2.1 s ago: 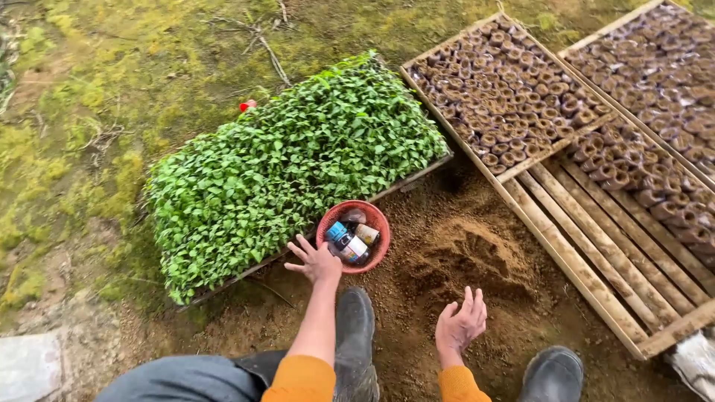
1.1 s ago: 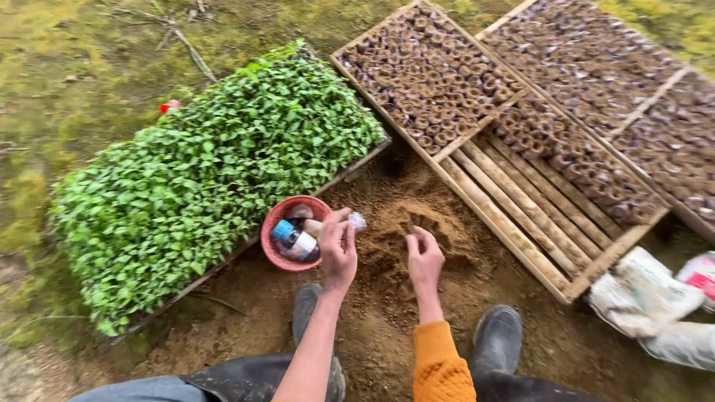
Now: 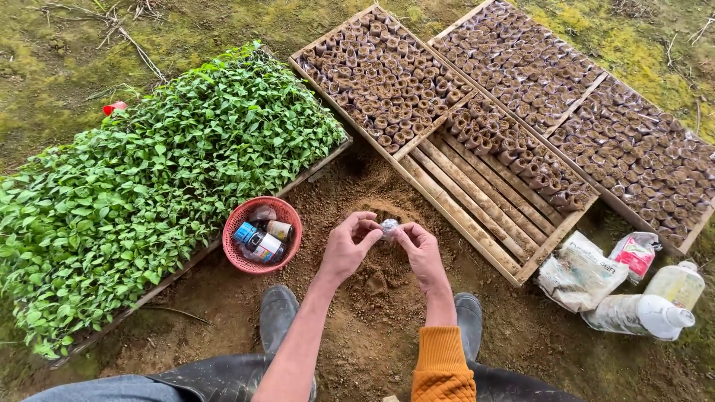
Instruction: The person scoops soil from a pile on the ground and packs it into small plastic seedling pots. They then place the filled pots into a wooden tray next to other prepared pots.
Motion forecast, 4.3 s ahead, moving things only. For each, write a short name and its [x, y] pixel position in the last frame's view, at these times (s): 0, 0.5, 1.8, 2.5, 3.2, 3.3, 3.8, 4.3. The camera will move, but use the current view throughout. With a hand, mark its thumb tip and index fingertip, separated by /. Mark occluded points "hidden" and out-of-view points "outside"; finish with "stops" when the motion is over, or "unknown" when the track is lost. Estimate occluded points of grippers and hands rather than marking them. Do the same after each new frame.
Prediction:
small clear plastic seedling pot: [389, 228] [385, 232] [381, 238] [381, 230] [377, 233] [376, 236] [380, 233] [382, 233]
left hand: [381, 233]/[376, 218] [382, 234]/[384, 230] [378, 233]/[377, 232] [366, 227]/[364, 211] [367, 228]/[362, 213] [368, 229]/[364, 213] [352, 213]/[358, 207] [358, 218]/[353, 202]
right hand: [393, 230]/[391, 232] [386, 233]/[387, 235] [374, 254]/[387, 226] [392, 232]/[392, 233] [388, 233]/[387, 222] [384, 233]/[381, 230] [391, 229]/[391, 230] [390, 228]/[389, 228]

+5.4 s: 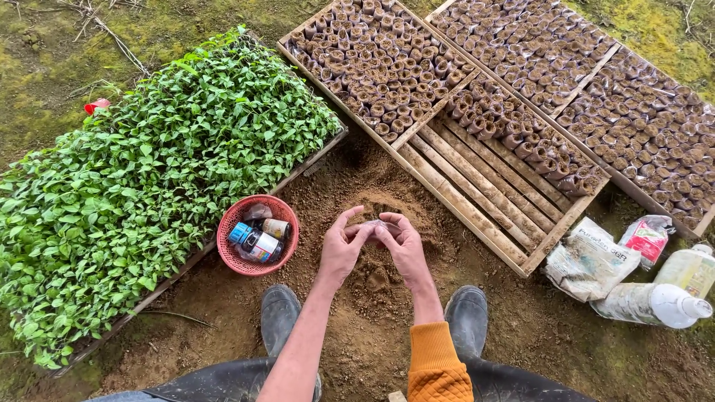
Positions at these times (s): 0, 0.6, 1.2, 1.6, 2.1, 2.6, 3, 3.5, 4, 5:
small clear plastic seedling pot: [374, 228] [377, 224] [373, 229] [356, 235] [334, 265] [345, 263] [353, 261] [365, 257] [360, 260] [352, 262]
left hand: [368, 228]/[360, 206] [368, 225]/[351, 199] [354, 230]/[351, 211] [370, 242]/[351, 213] [351, 285]/[342, 283] [344, 289]/[336, 289] [374, 285]/[359, 279] [387, 280]/[374, 274] [381, 288]/[371, 281] [375, 285]/[358, 278]
right hand: [377, 229]/[379, 216] [369, 234]/[372, 230] [368, 235]/[364, 242] [365, 268]/[369, 257] [363, 267]/[379, 240] [344, 277]/[330, 260] [373, 255]/[365, 254] [385, 264]/[382, 241] [384, 262]/[380, 254] [378, 271]/[387, 249]

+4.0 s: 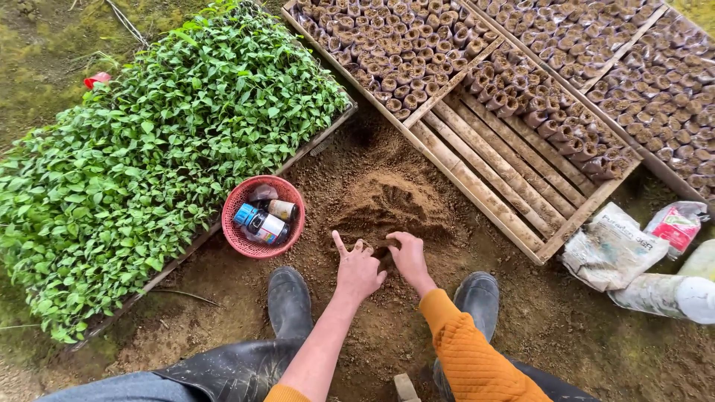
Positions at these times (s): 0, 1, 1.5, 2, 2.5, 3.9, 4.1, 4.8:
small clear plastic seedling pot: [364, 246] [355, 247] [364, 247] [367, 243] [346, 243] [359, 237] [350, 228] [353, 231]
left hand: [385, 274]/[375, 267] [378, 272]/[362, 264] [384, 271]/[374, 263] [388, 266]/[378, 263] [363, 268]/[359, 262] [376, 265]/[372, 258] [364, 253]/[366, 249] [363, 253]/[368, 259]
right hand: [389, 246]/[385, 238] [383, 256]/[393, 233] [373, 249]/[370, 239] [413, 242]/[425, 221] [370, 261]/[374, 233] [393, 243]/[384, 225] [363, 297]/[349, 281] [380, 271]/[378, 255]

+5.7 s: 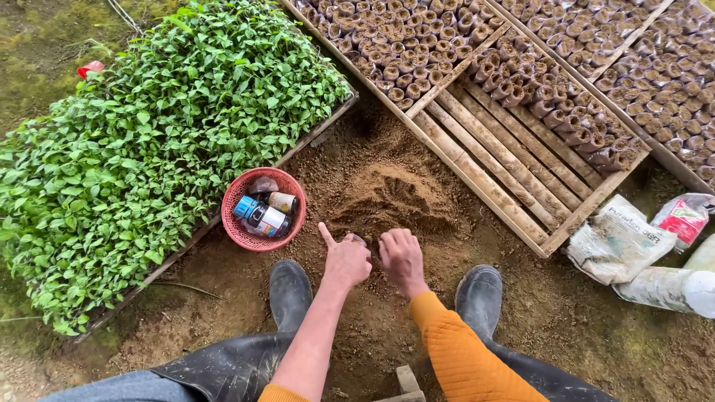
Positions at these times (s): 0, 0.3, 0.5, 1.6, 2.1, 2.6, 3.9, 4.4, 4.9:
small clear plastic seedling pot: [357, 241] [365, 243] [370, 240] [357, 245] [354, 246] [374, 236] [378, 236] [381, 237] [370, 234]
left hand: [364, 264]/[369, 265] [373, 267]/[373, 264] [379, 264]/[378, 257] [368, 268]/[365, 263] [366, 270]/[363, 264] [382, 259]/[382, 254] [382, 258]/[385, 255] [374, 237]/[386, 240] [360, 220]/[381, 226]
right hand: [380, 242]/[382, 238] [390, 240]/[380, 234] [383, 234]/[379, 226] [384, 233]/[383, 235] [382, 241]/[376, 236] [402, 247]/[399, 231] [395, 248]/[382, 241] [391, 239]/[387, 236] [374, 245]/[371, 241]

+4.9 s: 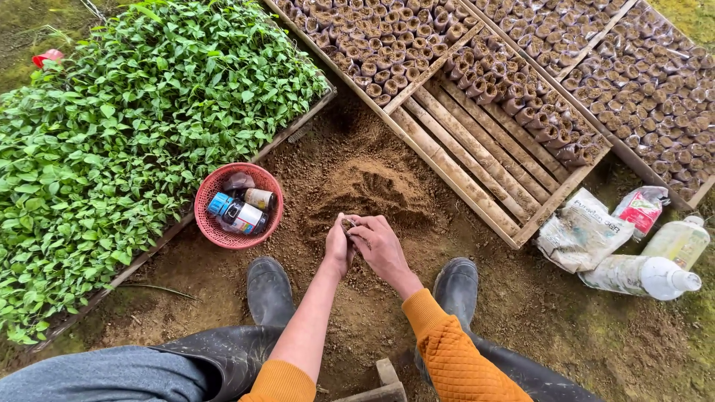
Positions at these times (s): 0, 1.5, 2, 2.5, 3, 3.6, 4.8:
small clear plastic seedling pot: [349, 227] [335, 233] [338, 233] [350, 232] stops
left hand: [339, 213]/[360, 219] [336, 219]/[343, 223] [338, 219]/[346, 224] [348, 216]/[359, 222] [345, 213]/[355, 222] [348, 213]/[356, 222] [341, 215]/[349, 219]
right hand: [352, 238]/[350, 234] [362, 241]/[367, 224] [368, 228]/[362, 225] [365, 219]/[363, 206] [367, 228]/[355, 222] [360, 216]/[358, 213] [338, 239]/[344, 216]

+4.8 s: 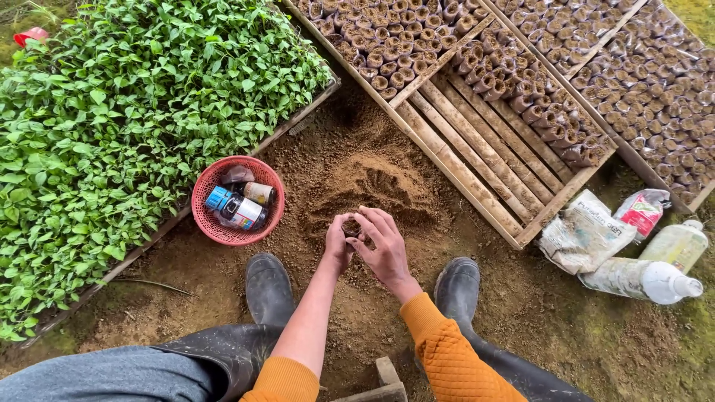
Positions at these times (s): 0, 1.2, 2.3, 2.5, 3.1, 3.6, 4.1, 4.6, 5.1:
small clear plastic seedling pot: [351, 230] [344, 232] [362, 227] [363, 229] [362, 232] [360, 232] [360, 230] [356, 234] [336, 223]
left hand: [347, 212]/[356, 217] [341, 214]/[352, 223] [360, 209]/[367, 216] [361, 211]/[373, 219] [362, 217]/[372, 225] [361, 216]/[371, 229] [363, 216]/[364, 232] [361, 212]/[369, 221] [335, 206]/[345, 214]
right hand: [347, 239]/[354, 216] [359, 241]/[360, 222] [382, 232]/[362, 217] [376, 237]/[356, 226] [381, 240]/[359, 227] [380, 235]/[366, 222] [367, 240]/[366, 236] [369, 242]/[352, 227] [380, 238]/[378, 228]

